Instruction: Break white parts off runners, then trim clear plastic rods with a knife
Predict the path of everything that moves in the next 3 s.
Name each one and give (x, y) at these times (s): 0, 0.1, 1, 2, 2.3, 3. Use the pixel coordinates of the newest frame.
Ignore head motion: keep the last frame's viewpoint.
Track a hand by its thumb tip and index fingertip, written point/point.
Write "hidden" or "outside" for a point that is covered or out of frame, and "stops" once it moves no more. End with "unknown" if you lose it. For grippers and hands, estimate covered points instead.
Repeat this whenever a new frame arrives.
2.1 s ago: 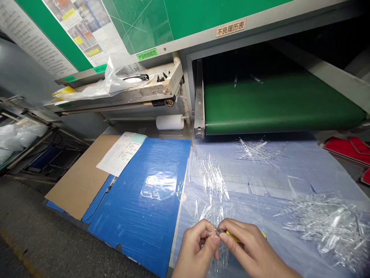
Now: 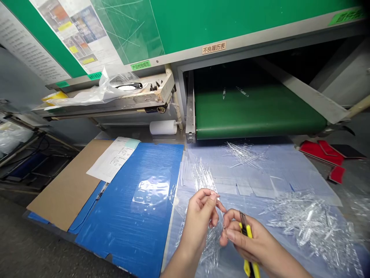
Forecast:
yellow and black utility knife: (248, 243) (248, 243) (245, 210) (250, 225) (242, 218) (239, 223)
clear plastic rod: (220, 214) (220, 214) (224, 207) (227, 226) (219, 221) (222, 210)
left hand: (216, 192)/(219, 198) (216, 192)/(220, 197) (228, 208)/(230, 211) (219, 201)/(219, 209) (223, 207)/(223, 212) (226, 216)/(225, 225)
right hand: (224, 227)/(226, 227) (225, 229)/(226, 228) (236, 211)/(235, 222) (247, 234)/(236, 231) (232, 218)/(232, 231) (226, 218)/(234, 237)

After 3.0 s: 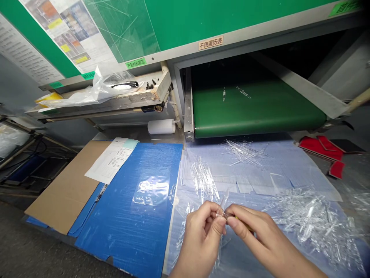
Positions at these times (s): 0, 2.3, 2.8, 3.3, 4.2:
yellow and black utility knife: (240, 222) (242, 206) (255, 198) (256, 221) (246, 211)
clear plastic rod: (222, 210) (220, 202) (227, 210) (216, 214) (222, 203)
left hand: (226, 217)/(226, 226) (214, 184)/(217, 181) (239, 215)/(244, 213) (217, 190)/(223, 199) (229, 205)/(228, 217)
right hand: (227, 218)/(235, 237) (225, 203)/(229, 218) (234, 187)/(225, 181) (228, 245)/(221, 225) (230, 208)/(236, 228)

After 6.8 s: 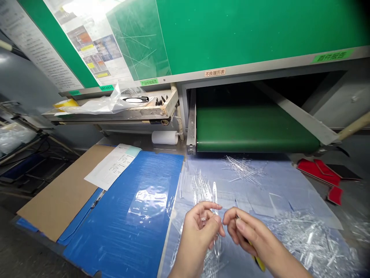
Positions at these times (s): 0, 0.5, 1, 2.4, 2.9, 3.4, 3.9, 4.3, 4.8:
yellow and black utility knife: (252, 247) (245, 232) (243, 232) hidden (249, 167) (258, 173) (281, 164) (275, 175) (248, 226)
clear plastic rod: (216, 216) (204, 226) (209, 225) (208, 228) (184, 225) hidden hidden hidden hidden
clear plastic rod: hidden hidden hidden hidden hidden (243, 166) (270, 154) (268, 158) (230, 226)
left hand: (221, 212)/(221, 210) (223, 218)/(223, 227) (224, 220)/(224, 230) (209, 224)/(215, 228) (179, 245)/(187, 231) unknown
right hand: (231, 217)/(226, 230) (228, 225)/(233, 243) (229, 228)/(230, 244) unknown

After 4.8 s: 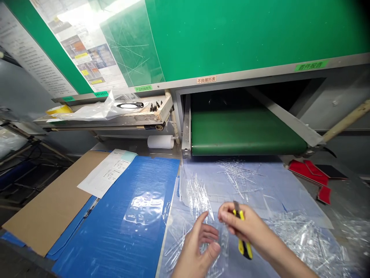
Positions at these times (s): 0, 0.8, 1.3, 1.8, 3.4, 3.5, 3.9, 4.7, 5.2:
yellow and black utility knife: (242, 230) (233, 229) (242, 236) (241, 235) (304, 228) (295, 220) (255, 246) (278, 248) (258, 241)
clear plastic rod: (224, 232) (211, 235) (230, 251) (226, 251) (213, 264) (210, 257) (213, 251) (243, 255) (239, 247)
left hand: (216, 239)/(207, 213) (216, 224)/(216, 233) (231, 245)/(232, 249) (235, 248)/(232, 248) (237, 265)/outside (234, 262)/(232, 276) (243, 261)/(235, 268) (243, 249)/outside (233, 245)/(248, 265)
right hand: (218, 211)/(223, 220) (213, 224)/(215, 231) (223, 208)/(235, 221) (224, 205)/(225, 218) (278, 210)/(273, 214) (278, 210)/(273, 214) (231, 247)/(230, 247) (257, 233)/(252, 233) (228, 219)/(234, 235)

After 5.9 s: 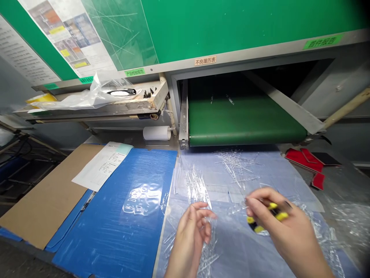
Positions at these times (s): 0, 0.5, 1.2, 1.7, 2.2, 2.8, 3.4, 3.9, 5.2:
yellow and black utility knife: (267, 217) (240, 224) (240, 236) (244, 234) (244, 240) (248, 228) (248, 175) (241, 198) (232, 210)
clear plastic rod: (238, 209) (202, 217) (216, 229) (217, 223) (217, 230) (210, 253) hidden hidden hidden
clear plastic rod: hidden hidden hidden hidden hidden hidden hidden (226, 197) (218, 219)
left hand: (199, 206)/(211, 210) (209, 208)/(209, 208) (223, 227)/(221, 238) (223, 228)/(220, 244) (224, 236)/(222, 248) (231, 248)/(227, 262) (177, 223)/(180, 231) (202, 219)/(209, 224) (225, 217)/(226, 230)
right hand: (243, 200)/(246, 209) (231, 225)/(230, 235) (224, 234)/(231, 254) (223, 233)/(229, 248) (230, 235)/(235, 251) (238, 223)/(238, 235) (228, 171)/(231, 170) (220, 180)/(220, 189) (224, 207)/(222, 217)

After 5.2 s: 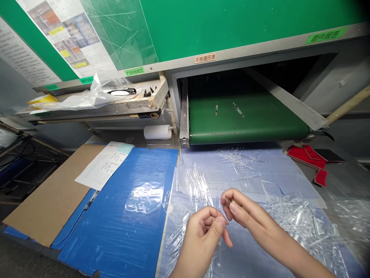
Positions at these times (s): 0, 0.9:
yellow and black utility knife: (234, 207) (245, 229)
left hand: (227, 214)/(228, 227) (229, 222)/(226, 239)
right hand: (225, 204)/(224, 214) (227, 225)/(233, 247)

